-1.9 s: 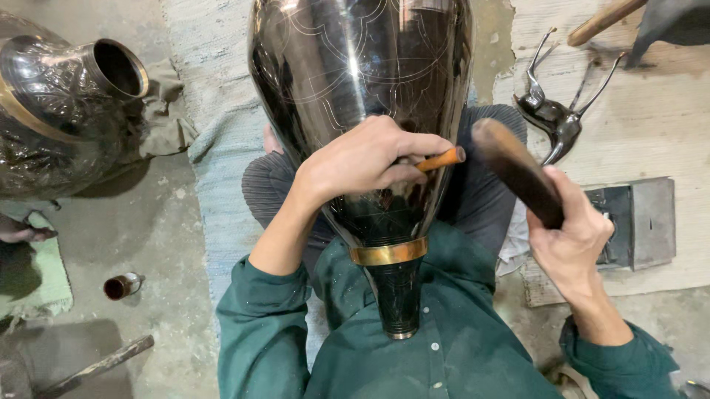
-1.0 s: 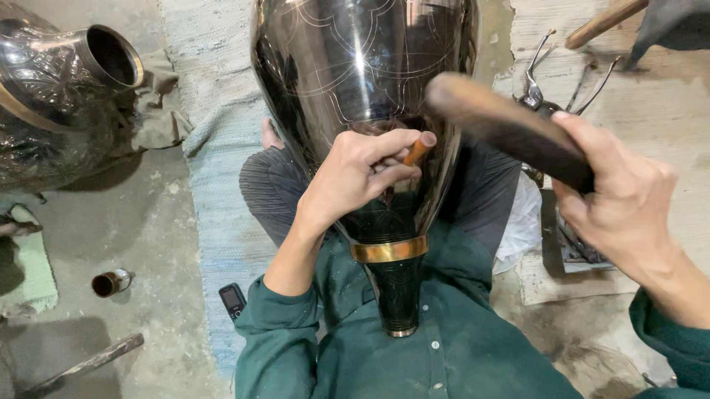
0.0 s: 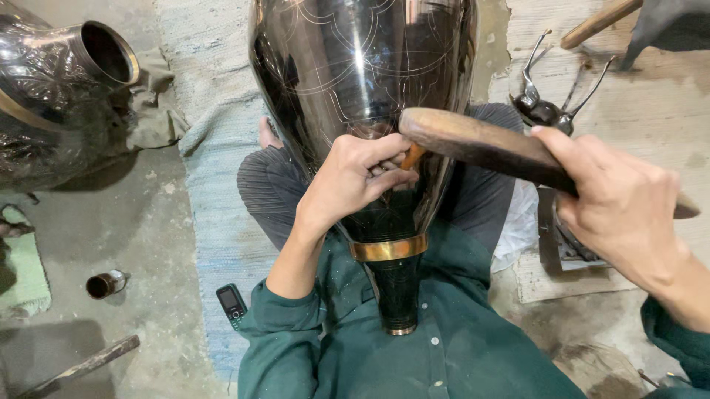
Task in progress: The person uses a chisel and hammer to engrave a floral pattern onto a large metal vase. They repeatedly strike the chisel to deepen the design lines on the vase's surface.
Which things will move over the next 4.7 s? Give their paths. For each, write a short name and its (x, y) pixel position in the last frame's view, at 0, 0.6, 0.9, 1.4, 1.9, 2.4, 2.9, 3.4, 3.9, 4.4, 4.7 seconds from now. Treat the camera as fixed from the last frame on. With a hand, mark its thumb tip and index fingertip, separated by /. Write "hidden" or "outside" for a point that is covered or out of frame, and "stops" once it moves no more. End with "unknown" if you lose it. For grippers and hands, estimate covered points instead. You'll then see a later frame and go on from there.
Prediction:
orange-handled chisel: (409, 158) (413, 166) (414, 167) (414, 173) (409, 179) (392, 171) (372, 131) (372, 130) (366, 146) (372, 130) (397, 119)
flat wooden mallet stick: (532, 158) (553, 147) (559, 152) (520, 174) (604, 151) (520, 175) (527, 129) (522, 81) (472, 97) (526, 85) (554, 90)
left hand: (417, 176)/(410, 151) (414, 186)/(427, 149) (415, 186)/(428, 148) (415, 190)/(427, 158) (411, 194)/(426, 165) (396, 183)/(404, 157) (388, 136)/(366, 107) (388, 135)/(367, 109) (385, 141)/(357, 133) (393, 134)/(367, 108) (412, 133)/(397, 94)
right hand: (558, 173)/(549, 122) (543, 171)/(564, 133) (543, 175)/(568, 142) (546, 188)/(551, 146) (542, 179)/(582, 150) (550, 198)/(536, 151) (550, 160)/(532, 102) (568, 106)/(542, 44) (575, 97)/(496, 64) (590, 99)/(545, 49) (601, 123)/(584, 60)

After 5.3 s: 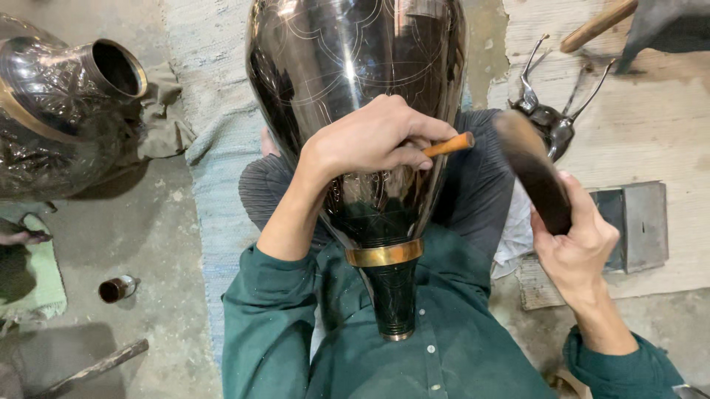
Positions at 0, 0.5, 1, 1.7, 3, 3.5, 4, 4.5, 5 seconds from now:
orange-handled chisel: (439, 149) (428, 137) (374, 121) (355, 136) (368, 143) (402, 127) (410, 134) (387, 138) (380, 139)
flat wooden mallet stick: (540, 183) (562, 164) (536, 129) (478, 92) (499, 105) (553, 96) (559, 80) (518, 123) (509, 113)
left hand: (431, 163)/(463, 134) (421, 158)/(445, 121) (389, 134)/(375, 98) (372, 138)/(352, 120) (383, 143)/(370, 146) (410, 147)/(406, 101) (414, 153)/(418, 116) (400, 153)/(385, 126) (390, 148)/(380, 118)
right hand: (532, 199)/(567, 168) (515, 189)/(552, 158) (553, 168)/(550, 114) (563, 89)/(487, 47) (561, 98)/(516, 58) (575, 135)/(573, 72) (569, 140)/(570, 83) (571, 157)/(547, 98) (571, 140)/(539, 84)

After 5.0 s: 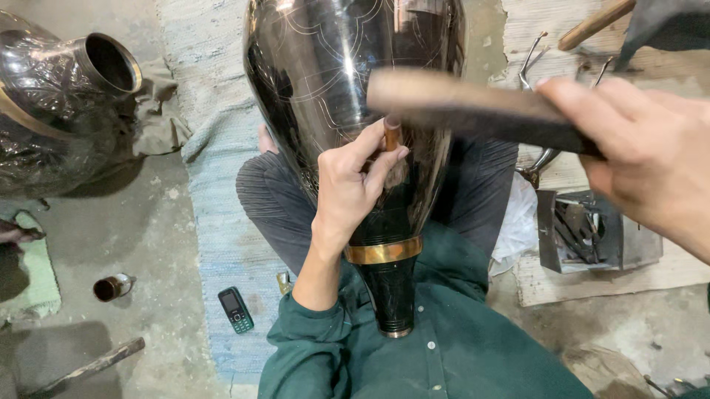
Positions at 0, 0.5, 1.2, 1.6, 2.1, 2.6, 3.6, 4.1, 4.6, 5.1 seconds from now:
orange-handled chisel: (392, 140) (368, 171) hidden hidden (403, 138) (410, 146) hidden hidden (373, 171) (425, 149)
flat wooden mallet stick: (524, 116) (502, 133) (471, 158) (497, 157) (533, 153) (567, 123) (478, 179) (464, 165) (503, 136) (542, 145)
left hand: (401, 149)/(393, 119) (388, 159)/(370, 170) (383, 174)/(377, 170) (386, 171)/(373, 158) (414, 158)/(406, 116) (418, 161)/(418, 121) (377, 183)/(378, 174) (379, 179)/(371, 177) (393, 165)/(380, 154) (430, 163)/(434, 134)
right hand: (585, 144)/(557, 89) (571, 126)/(518, 93) (542, 160)/(495, 111) (566, 144)/(531, 119) (550, 180)/(541, 125) (571, 156)/(585, 101) (542, 174)/(486, 129) (532, 150)/(495, 115) (583, 124)/(529, 98) (586, 176)/(576, 123)

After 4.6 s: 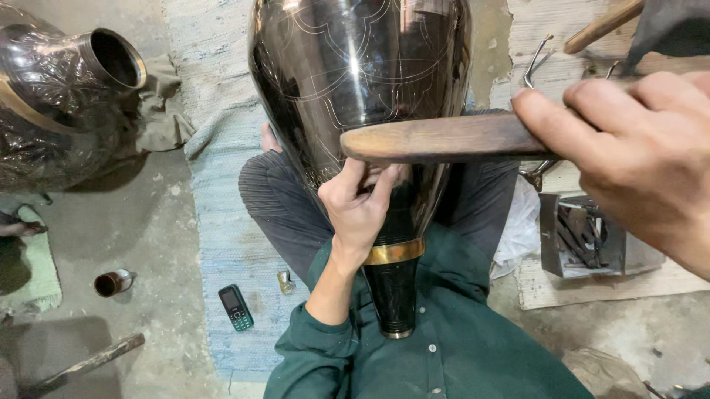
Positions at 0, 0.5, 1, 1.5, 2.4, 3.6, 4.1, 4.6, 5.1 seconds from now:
orange-handled chisel: (373, 172) (426, 150) (422, 141) (410, 142) (406, 160) (362, 189) (373, 179) (384, 168) (429, 161)
flat wooden mallet stick: (505, 137) (544, 146) (533, 181) (566, 115) (548, 129) (497, 141) (470, 174) (516, 144) (559, 155)
left hand: (393, 165)/(380, 154) (430, 164)/(435, 135) (426, 157)/(439, 116) (420, 159)/(419, 120) (411, 174)/(409, 143) (384, 181)/(363, 181) (380, 184)/(371, 170) (405, 169)/(394, 162) (427, 180)/(443, 148)
right hand: (586, 126)/(531, 99) (588, 178)/(579, 125) (531, 204)/(551, 167) (567, 170)/(578, 114) (562, 171)/(562, 118) (554, 139)/(509, 98) (531, 163)/(485, 121) (587, 149)/(552, 105) (559, 185)/(570, 143)

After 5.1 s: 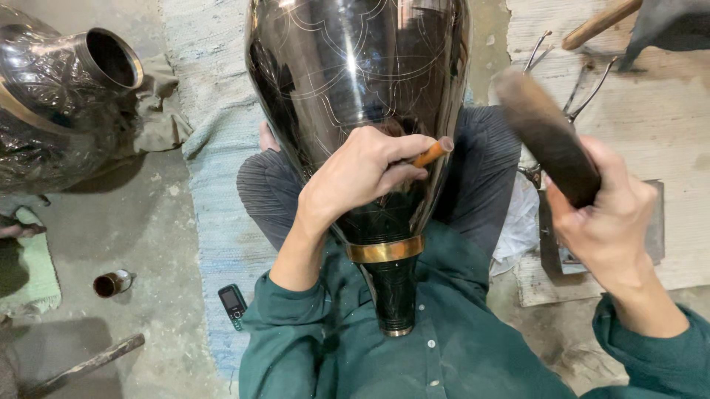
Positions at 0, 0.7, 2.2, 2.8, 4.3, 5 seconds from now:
orange-handled chisel: (425, 157) (412, 150) (413, 160) (405, 164) (385, 166) (399, 165)
flat wooden mallet stick: (557, 150) (549, 133) (527, 157) (501, 140) (494, 149) (540, 153)
left hand: (423, 176)/(439, 144) (417, 165)/(423, 127) (411, 175)/(424, 144) (407, 179)/(409, 150) (398, 171)/(387, 160) (406, 181)/(405, 150)
right hand: (557, 180)/(568, 137) (556, 170)/(551, 124) (555, 181)/(545, 136) (567, 158)/(559, 117) (597, 183)/(543, 120) (555, 176)/(560, 132)

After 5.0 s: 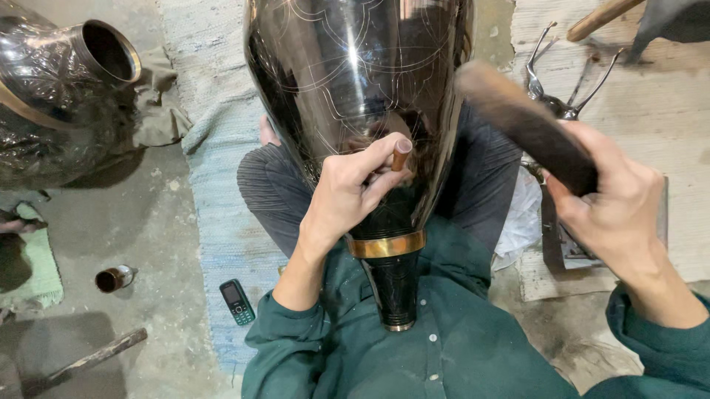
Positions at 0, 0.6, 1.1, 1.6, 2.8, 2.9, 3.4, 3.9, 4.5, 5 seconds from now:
orange-handled chisel: (398, 160) (421, 169) (422, 175) (331, 155) (263, 139) (269, 141) (272, 155) (263, 146) (410, 115) (427, 120)
flat wooden mallet stick: (546, 142) (533, 175) (563, 167) (536, 161) (437, 245) (437, 245) (437, 245) (437, 245) (493, 211) (495, 174)
left hand: (405, 176)/(404, 144) (420, 185)/(437, 145) (417, 192)/(441, 158) (352, 155)/(341, 136) (268, 133)/(265, 114) (272, 139)/(263, 118) (280, 150)/(273, 129) (280, 145)/(281, 139) (416, 145)/(427, 87) (423, 144)/(446, 91)
right hand: (556, 171)/(562, 125) (549, 180)/(554, 146) (551, 189)/(570, 154) (525, 197)/(543, 167) (481, 36)/(444, 25) (476, 39)/(457, 19) (318, 238)/(305, 164) (466, 187)/(474, 179) (476, 233)/(492, 196) (488, 196)/(504, 178)

